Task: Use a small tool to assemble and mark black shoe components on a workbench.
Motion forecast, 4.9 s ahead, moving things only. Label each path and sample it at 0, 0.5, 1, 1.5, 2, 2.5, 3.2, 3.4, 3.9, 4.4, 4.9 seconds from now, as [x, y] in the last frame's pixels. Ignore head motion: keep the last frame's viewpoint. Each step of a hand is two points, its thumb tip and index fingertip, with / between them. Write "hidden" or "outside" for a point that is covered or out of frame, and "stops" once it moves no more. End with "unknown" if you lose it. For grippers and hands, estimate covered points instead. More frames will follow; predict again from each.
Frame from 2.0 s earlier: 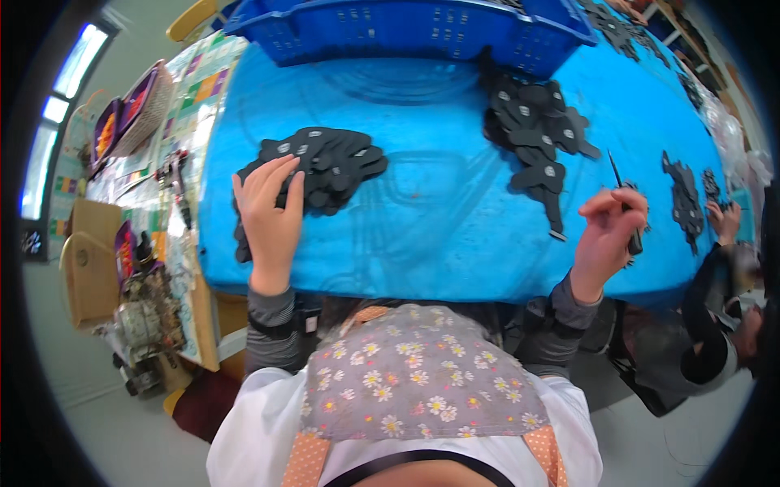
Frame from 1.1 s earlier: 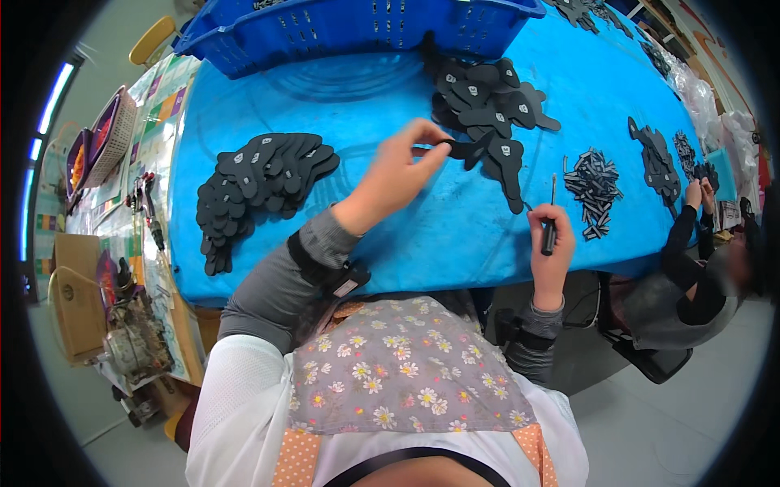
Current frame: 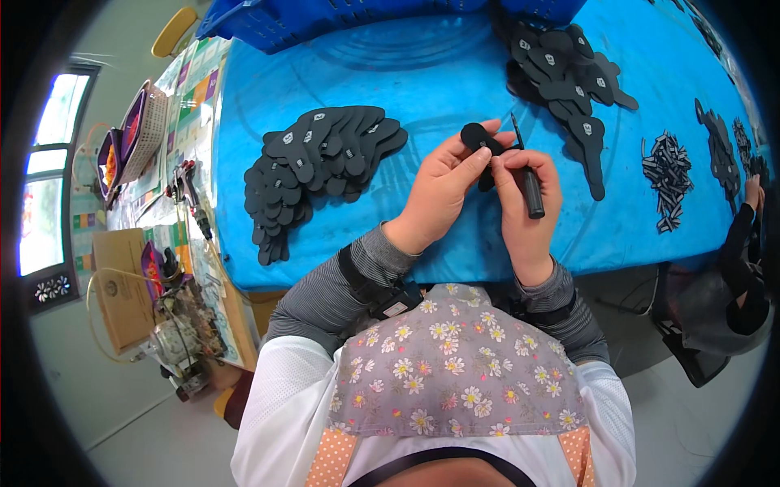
black-handled screwdriver: [526, 173] [538, 180] [518, 191] [498, 202] [488, 207] [487, 208] [523, 191] [518, 178] [524, 185] [524, 185] [529, 192]
black shoe piece with logo: [483, 151] [484, 162] [473, 160] [465, 165] [461, 163] [462, 165] [459, 151] [479, 155] [487, 195] [490, 206] [493, 199]
short black-and-white striped strap: [485, 147] [478, 147] [472, 143] [467, 153] [460, 152] [464, 158] [448, 137] [475, 157] [485, 190] [487, 189] [487, 182]
left hand: [483, 152]/[493, 123] [475, 142]/[479, 113] [464, 136]/[463, 105] [454, 127]/[474, 120] [449, 122]/[466, 126] [458, 128]/[468, 132] [435, 112]/[450, 116] [468, 136]/[481, 138] [468, 140]/[477, 175] [486, 159]/[479, 183] [474, 148]/[475, 172]
right hand: [497, 166]/[508, 161] [509, 178]/[519, 166] unknown

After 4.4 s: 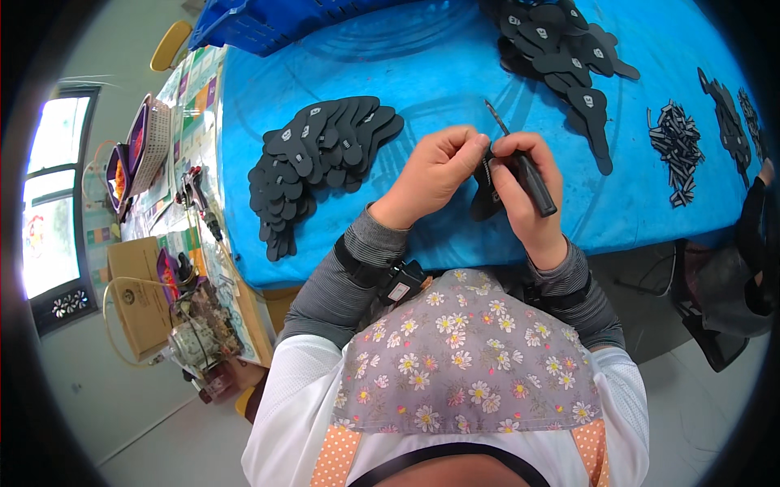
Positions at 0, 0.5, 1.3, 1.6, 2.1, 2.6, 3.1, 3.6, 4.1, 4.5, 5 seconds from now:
black-handled screwdriver: [524, 163] [530, 170] [551, 150] [564, 151] [521, 193] [522, 191] [510, 192] [500, 192] [483, 204] [504, 210] [516, 204]
black shoe piece with logo: [485, 185] [487, 178] [490, 130] [525, 126] [476, 98] [485, 103] [487, 105] [483, 112] [482, 124] [442, 81] [507, 136]
short black-and-white striped strap: [489, 170] [489, 164] [462, 123] [500, 146] [464, 122] [470, 128] hidden hidden hidden hidden [467, 150]
left hand: [482, 139]/[478, 164] [469, 129]/[473, 153] [455, 113]/[471, 110] [486, 143]/[495, 139] [454, 115]/[470, 119] [460, 121]/[476, 126] [459, 117]/[470, 117] [458, 123]/[463, 114] [456, 126]/[462, 116] [421, 100]/[429, 91] [458, 138]/[446, 118]
right hand: [496, 166]/[500, 151] [501, 172]/[512, 159] [508, 143]/[530, 125] [529, 139]/[549, 124] [509, 181]/[497, 169] [513, 176]/[501, 168] [496, 177]/[487, 170] [484, 177]/[478, 169] [471, 183]/[471, 174] [501, 209]/[498, 199] [493, 150]/[491, 158]

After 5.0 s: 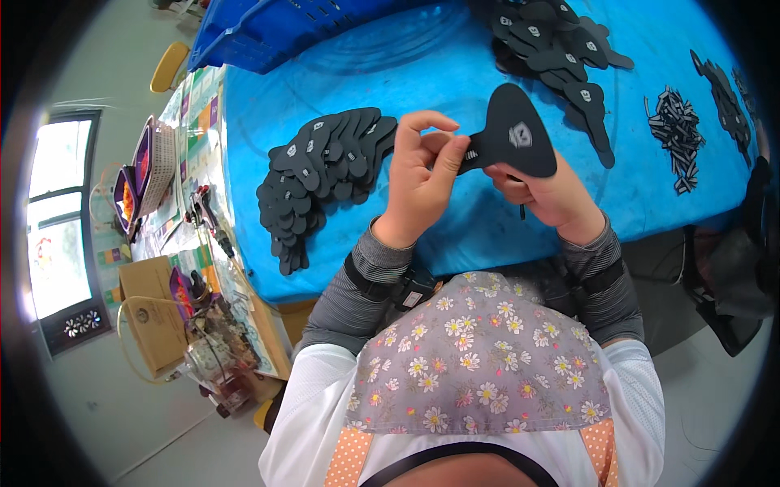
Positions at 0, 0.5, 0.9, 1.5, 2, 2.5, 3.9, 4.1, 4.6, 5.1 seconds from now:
black-handled screwdriver: [522, 205] [526, 175] [529, 150] [536, 140] [534, 170] [528, 234] [559, 132] [565, 136] [576, 145] [560, 138]
black shoe piece with logo: [508, 138] [523, 157] [525, 192] [532, 174] [518, 131] [491, 180] [474, 145] [483, 151] stops
short black-and-white striped strap: [470, 155] [481, 151] [487, 173] [493, 156] [489, 148] [491, 136] [469, 119] [479, 125] stops
left hand: [461, 143]/[448, 124] [459, 129]/[475, 157] [473, 145]/[478, 178] [457, 133]/[464, 150] [480, 149]/[481, 132] [457, 137]/[468, 136] [460, 131]/[469, 126] [465, 136]/[474, 132] [471, 140]/[475, 138] [473, 141]/[477, 137]
right hand: [495, 153]/[494, 161] [498, 158]/[492, 152] [507, 174]/[490, 175] [513, 161]/[498, 157] [534, 143]/[515, 151] [507, 200]/[500, 172] [574, 125]/[554, 119] [572, 128]/[559, 119] [581, 143]/[571, 130] [573, 135]/[557, 126]

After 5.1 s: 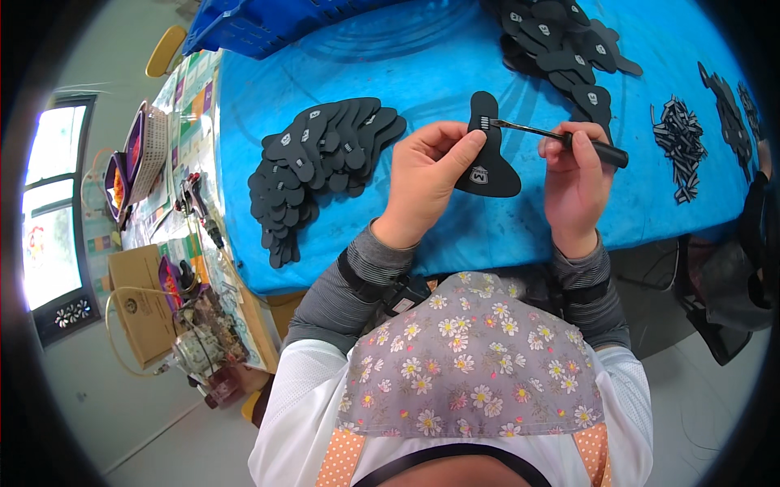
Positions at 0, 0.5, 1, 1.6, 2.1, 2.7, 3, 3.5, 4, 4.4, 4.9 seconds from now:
black-handled screwdriver: [567, 140] [566, 136] [565, 139] [548, 140] [564, 142] [603, 135] [552, 133] [560, 159] [564, 151] [593, 172] [651, 189]
black shoe piece with logo: [485, 153] [487, 157] [494, 156] [495, 163] [494, 161] [489, 158] [498, 169] [498, 168] [496, 160] [281, 161] [303, 150]
short black-and-white striped strap: [485, 123] [486, 124] [494, 129] [498, 134] [495, 132] [491, 129] [507, 150] hidden hidden hidden hidden
left hand: [478, 137]/[480, 133] [479, 140]/[481, 133] [485, 144]/[487, 137] [486, 146]/[488, 139] [485, 145]/[486, 139] [488, 143]/[488, 139] [499, 158]/[497, 153] [507, 156]/[504, 161] [502, 158]/[496, 160] [266, 143]/[276, 144] [282, 144]/[298, 130]
right hand: [580, 138]/[564, 127] [582, 130]/[561, 124] [581, 132]/[561, 125] [554, 138]/[540, 123] [581, 135]/[564, 129] [612, 129]/[589, 117] [518, 134]/[532, 125] [520, 135]/[536, 139] [526, 137]/[543, 142] [569, 160]/[577, 166] [633, 175]/[636, 181]

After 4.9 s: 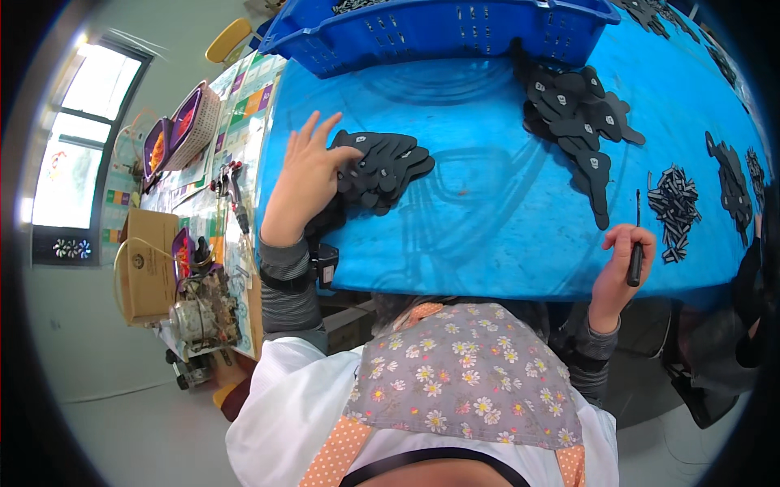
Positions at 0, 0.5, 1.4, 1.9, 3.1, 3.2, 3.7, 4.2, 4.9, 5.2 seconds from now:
black-handled screwdriver: [636, 243] [673, 249] [644, 172] [589, 195] [571, 220] [569, 224] [526, 213] [524, 218] [521, 221] [550, 205]
black shoe piece with logo: [595, 177] [595, 177] [601, 202] [522, 185] [503, 181] [500, 183] [501, 183] [502, 187] [503, 193] [488, 171]
short black-and-white striped strap: hidden hidden hidden [556, 157] [501, 171] [498, 171] [500, 170] [501, 176] [502, 183] [483, 154]
left hand: [333, 155]/[349, 146] [385, 169]/[384, 144] [591, 187]/[593, 186] [513, 162]/[523, 162] [497, 156]/[510, 153] stops
right hand: [622, 231]/[624, 236] [682, 253]/[668, 232] [637, 175]/[646, 180] [562, 169]/[566, 166] [579, 197]/[567, 202] [576, 208]/[565, 204] [519, 209]/[524, 196] [515, 214]/[518, 203] [509, 210]/[516, 198] [515, 206]/[530, 185]

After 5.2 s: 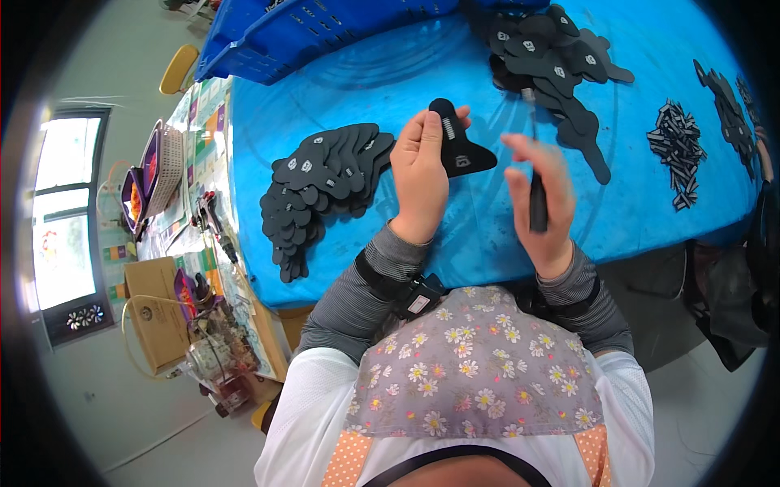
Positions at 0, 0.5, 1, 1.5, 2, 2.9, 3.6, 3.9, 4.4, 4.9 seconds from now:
black-handled screwdriver: [536, 173] [521, 175] [522, 177] [543, 156] [556, 158] [524, 199] [508, 201] [510, 199] [516, 200] [514, 204]
black shoe piece with logo: [457, 146] [486, 181] [490, 185] [490, 151] [511, 155] [484, 112] [482, 115] [483, 113] [486, 115] [485, 120]
short black-and-white striped strap: [448, 128] [485, 166] [487, 168] [472, 147] [494, 182] [474, 136] [468, 138] [467, 137] [471, 138] hidden
left hand: [432, 115]/[450, 110] [457, 130]/[474, 150] [467, 137]/[477, 158] [443, 130]/[461, 148] [495, 163]/[501, 184] [469, 141]/[484, 132] [459, 131]/[477, 130] stops
right hand: [496, 180]/[507, 156] [497, 171]/[495, 159] [496, 174]/[492, 166] [509, 154]/[520, 131] [520, 151]/[537, 128] [513, 189]/[507, 180] [504, 199]/[498, 189] stops

